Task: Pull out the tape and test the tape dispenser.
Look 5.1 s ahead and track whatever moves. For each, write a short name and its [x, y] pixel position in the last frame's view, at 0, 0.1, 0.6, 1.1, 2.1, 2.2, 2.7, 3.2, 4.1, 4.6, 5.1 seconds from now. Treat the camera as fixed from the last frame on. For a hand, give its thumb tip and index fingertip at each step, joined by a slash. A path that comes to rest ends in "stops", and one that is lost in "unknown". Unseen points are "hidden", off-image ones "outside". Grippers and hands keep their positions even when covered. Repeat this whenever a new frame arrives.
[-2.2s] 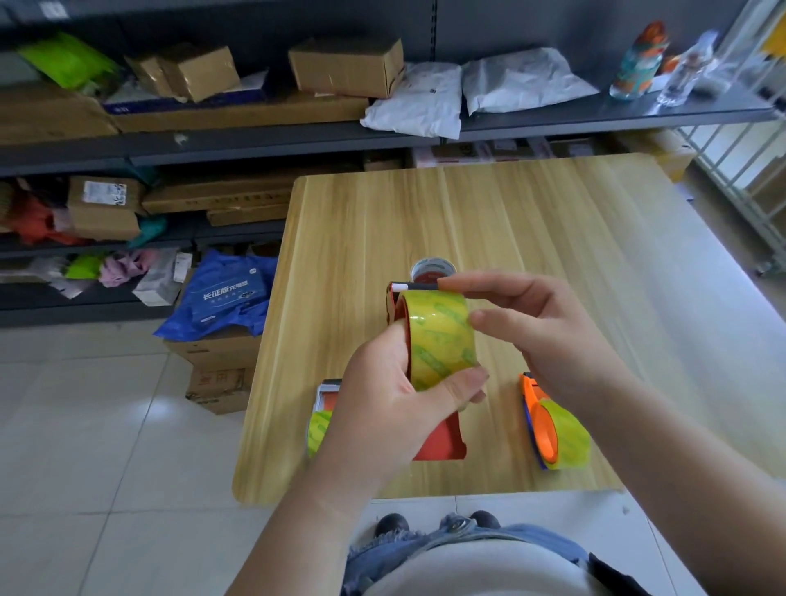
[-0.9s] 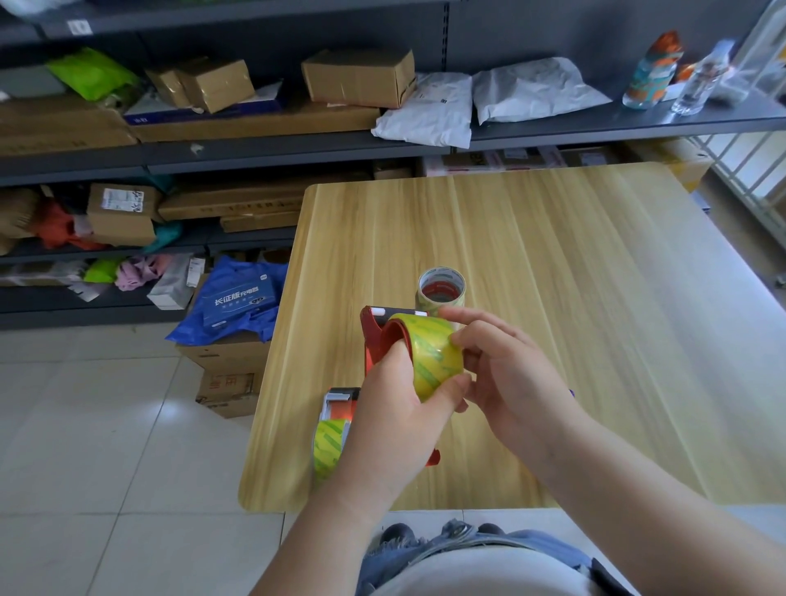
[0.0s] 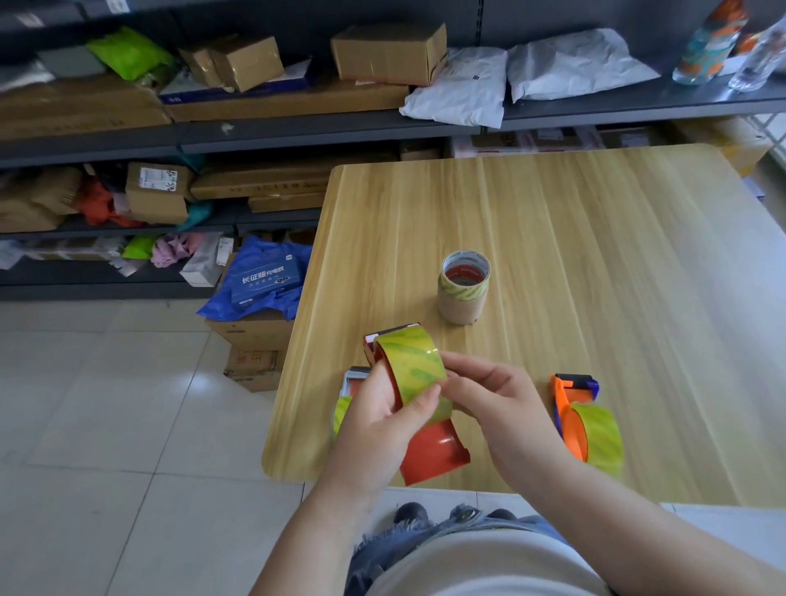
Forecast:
red tape dispenser with yellow tape roll: [415, 383] [416, 385] [429, 397] [430, 397] [438, 428] [437, 428] [441, 430] [441, 419] [442, 427] [458, 433] [448, 431]
left hand: [451, 387]/[450, 355] [454, 403]/[459, 356] [468, 415]/[465, 367] [469, 403]/[469, 364] [472, 418]/[482, 408] [468, 417]/[481, 402] [477, 429]/[479, 416] [485, 426]/[469, 421] [476, 452]/[445, 431] [481, 463]/[464, 444] [477, 455]/[450, 433]
right hand: [430, 383]/[416, 364] [435, 381]/[419, 368] [441, 363]/[448, 370] [455, 384]/[451, 364] [462, 373]/[472, 386] [470, 377]/[467, 380] [456, 382]/[471, 390] [466, 366]/[472, 383] [494, 376]/[499, 397] [488, 362]/[500, 377] [489, 361]/[501, 373]

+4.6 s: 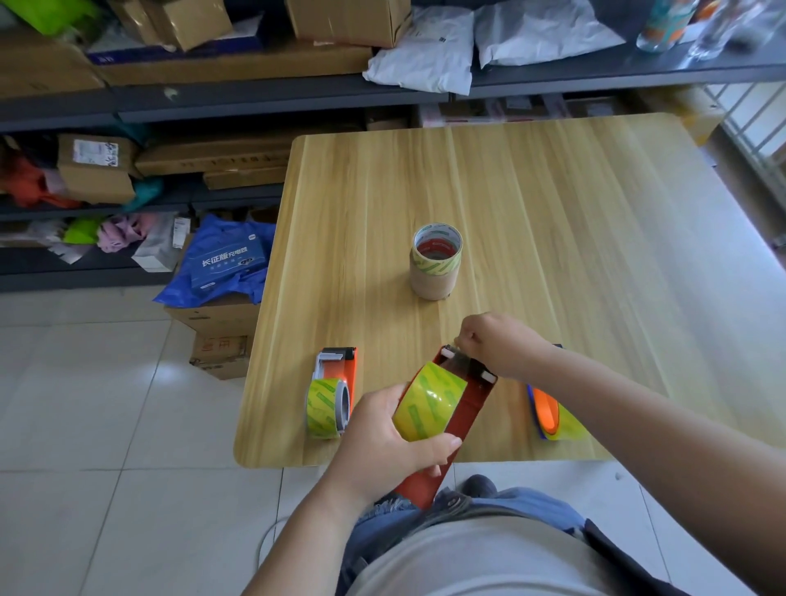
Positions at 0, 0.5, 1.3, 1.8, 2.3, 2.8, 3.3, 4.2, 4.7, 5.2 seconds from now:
red tape dispenser with yellow tape roll: [435, 409] [425, 408] [427, 415] [422, 407] [433, 415] [433, 414] [396, 422] [316, 363] [317, 343] [312, 307]
left hand: [459, 438]/[441, 421] [454, 431]/[427, 410] [455, 434]/[432, 420] [461, 424]/[427, 408] [468, 448]/[439, 425] [471, 455]/[442, 432] [399, 474]/[381, 449] [216, 363]/[249, 361] [218, 340]/[250, 340] [242, 265]/[257, 292]
right hand: [463, 337]/[474, 350] [464, 335]/[475, 347] [471, 330]/[452, 331] [452, 358]/[470, 340] [447, 363]/[455, 360] [444, 350]/[455, 349] [498, 295]/[507, 297] [484, 346]/[495, 344] [506, 314]/[497, 326] [466, 323]/[467, 318]

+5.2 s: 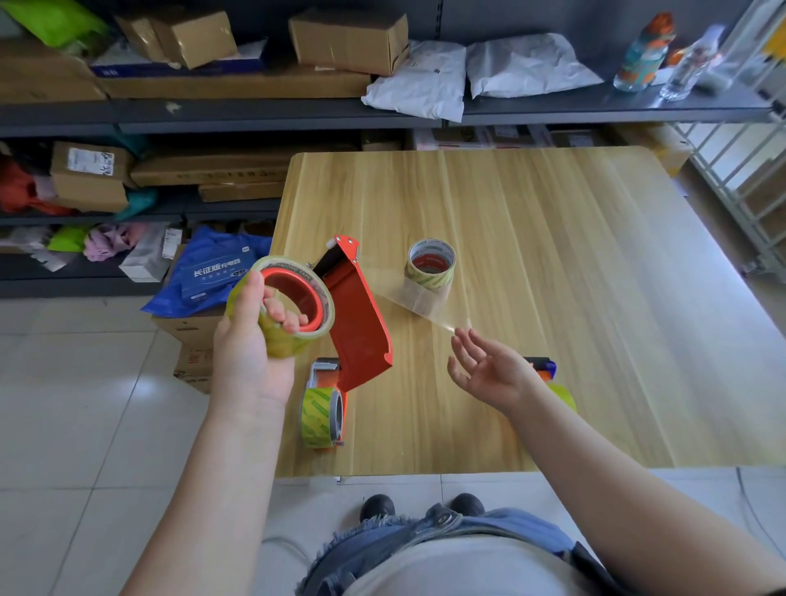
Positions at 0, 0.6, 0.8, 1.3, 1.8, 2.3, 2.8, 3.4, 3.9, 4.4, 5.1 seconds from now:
red tape dispenser with yellow tape roll: [317, 311] [317, 319] [317, 319] [323, 318] [341, 319] [361, 359] [384, 422] [381, 403] [377, 400] [376, 407] [382, 408]
left hand: [252, 268]/[266, 294] [246, 275]/[259, 301] [236, 274]/[258, 296] [263, 263]/[282, 290] [310, 259]/[317, 277] [347, 301]/[355, 324] [388, 382]/[390, 403] [391, 376]/[389, 394] [385, 381]/[385, 392] [391, 414]/[394, 437] [402, 433]/[395, 419]
right hand: [460, 333]/[461, 328] [476, 315]/[470, 326] [486, 315]/[482, 320] [468, 349]/[469, 351] [444, 399]/[450, 398] [414, 477]/[414, 477] [402, 538]/[404, 542] [388, 505]/[396, 512] [390, 503]/[399, 508] [384, 501]/[391, 507] [387, 493]/[391, 498]

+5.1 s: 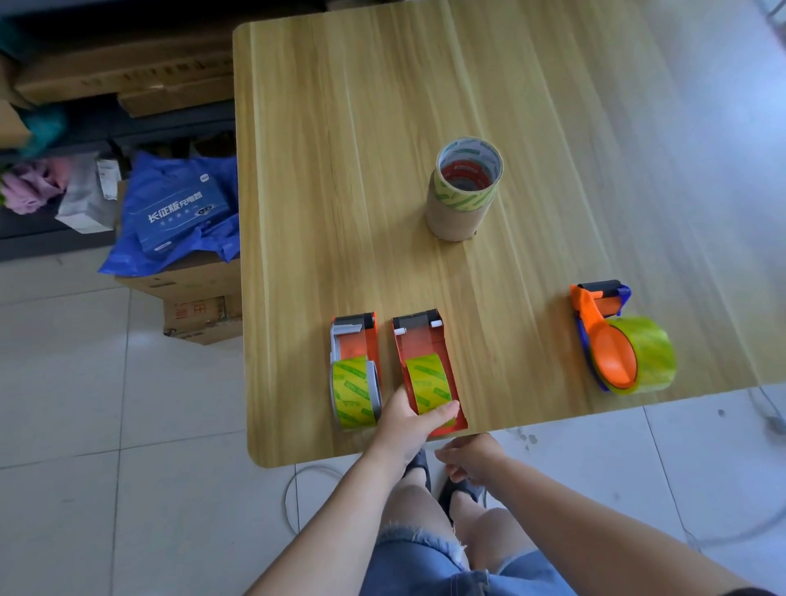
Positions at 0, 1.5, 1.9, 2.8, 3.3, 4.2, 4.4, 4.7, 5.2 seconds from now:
orange and blue tape dispenser with yellow tape roll: [621, 343] [617, 341] [607, 344] [588, 331] [612, 328] [611, 350] [616, 355] [583, 369] [571, 388]
left hand: [460, 401]/[447, 385] [675, 362]/[631, 349] [678, 382]/[623, 354] [661, 361]/[608, 339] [687, 352]/[633, 343] [718, 412]/[644, 365] [743, 421]/[649, 378] [679, 409]/[623, 383] [644, 433]/[604, 395]
right hand: [439, 451]/[445, 457] [634, 328]/[621, 302] [607, 311]/[599, 318] [605, 273]/[620, 286] [624, 270]/[655, 282] [611, 256]/[618, 267] [615, 255]/[625, 280] [594, 280]/[584, 280] [589, 290]/[586, 306]

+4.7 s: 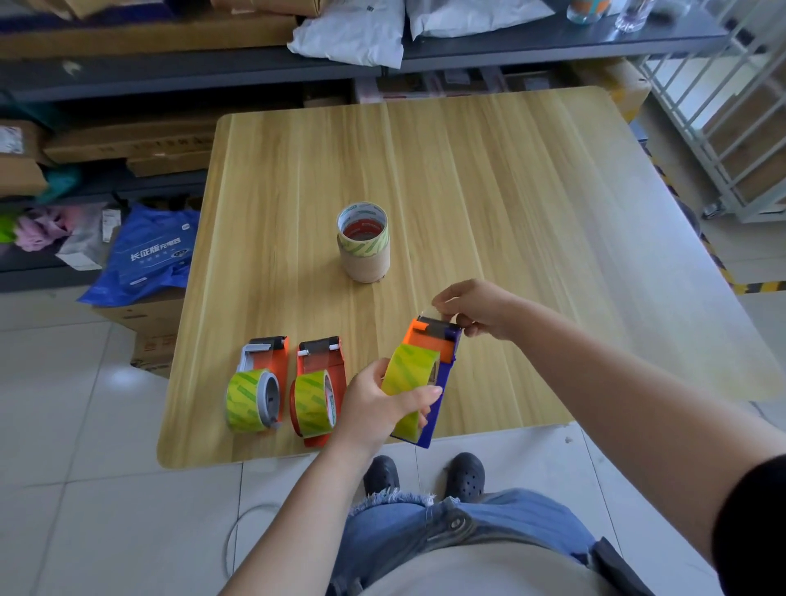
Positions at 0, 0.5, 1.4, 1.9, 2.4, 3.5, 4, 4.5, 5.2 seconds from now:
orange and blue tape dispenser with yellow tape roll: [419, 379] [397, 389] [393, 367] [316, 351] [270, 279] [207, 236] [220, 232] [223, 247] [254, 259]
left hand: [441, 394]/[424, 382] [410, 410]/[402, 387] [413, 419]/[401, 388] [306, 430]/[327, 391] [217, 306]/[260, 274] [146, 232]/[182, 201] [159, 200]/[179, 202] [162, 207]/[182, 215] [221, 219]/[231, 225]
right hand: [442, 311]/[435, 311] [429, 316]/[419, 326] [438, 277]/[449, 263] [466, 267]/[471, 255] [450, 303]/[447, 300] [410, 321]/[404, 306] [426, 286]/[420, 290] [418, 297]/[420, 296] [422, 344]/[423, 340]

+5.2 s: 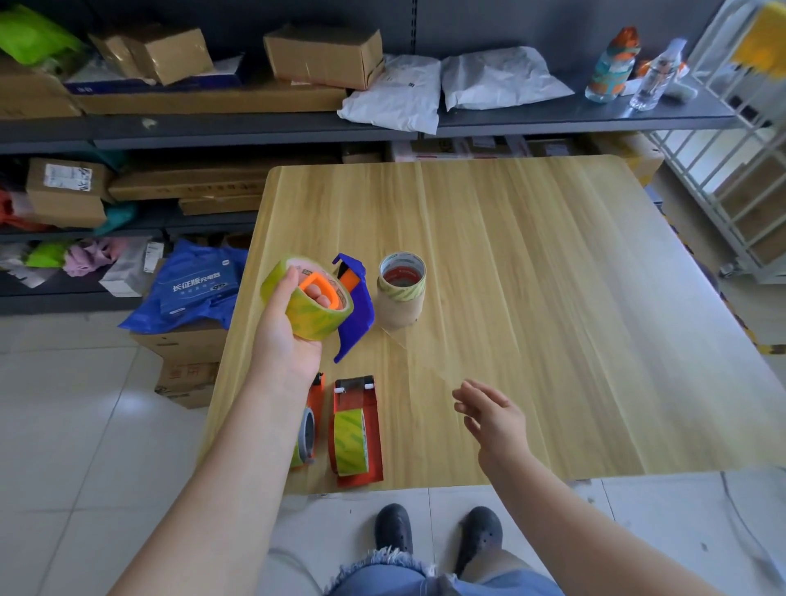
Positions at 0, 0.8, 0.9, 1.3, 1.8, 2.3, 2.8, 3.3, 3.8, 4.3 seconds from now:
orange and blue tape dispenser with yellow tape roll: [322, 302] [398, 375] [405, 381] [422, 414] [419, 421] [415, 423] stops
left hand: [299, 267]/[305, 272] [399, 345]/[397, 346] [404, 351]/[404, 357] [434, 406]/[429, 400] [441, 431]/[426, 409] [436, 435]/[425, 412] [438, 445]/[423, 416] [431, 466]/[421, 429] [433, 469]/[421, 431] [424, 475]/[387, 437]
right hand: [460, 389]/[462, 385] [472, 494]/[472, 492] [469, 499]/[471, 506] [448, 544]/[445, 546] [437, 545]/[440, 539] [423, 539]/[433, 544] [426, 532]/[433, 538] [423, 526]/[431, 537] [422, 528]/[430, 531] [431, 530]/[432, 527]

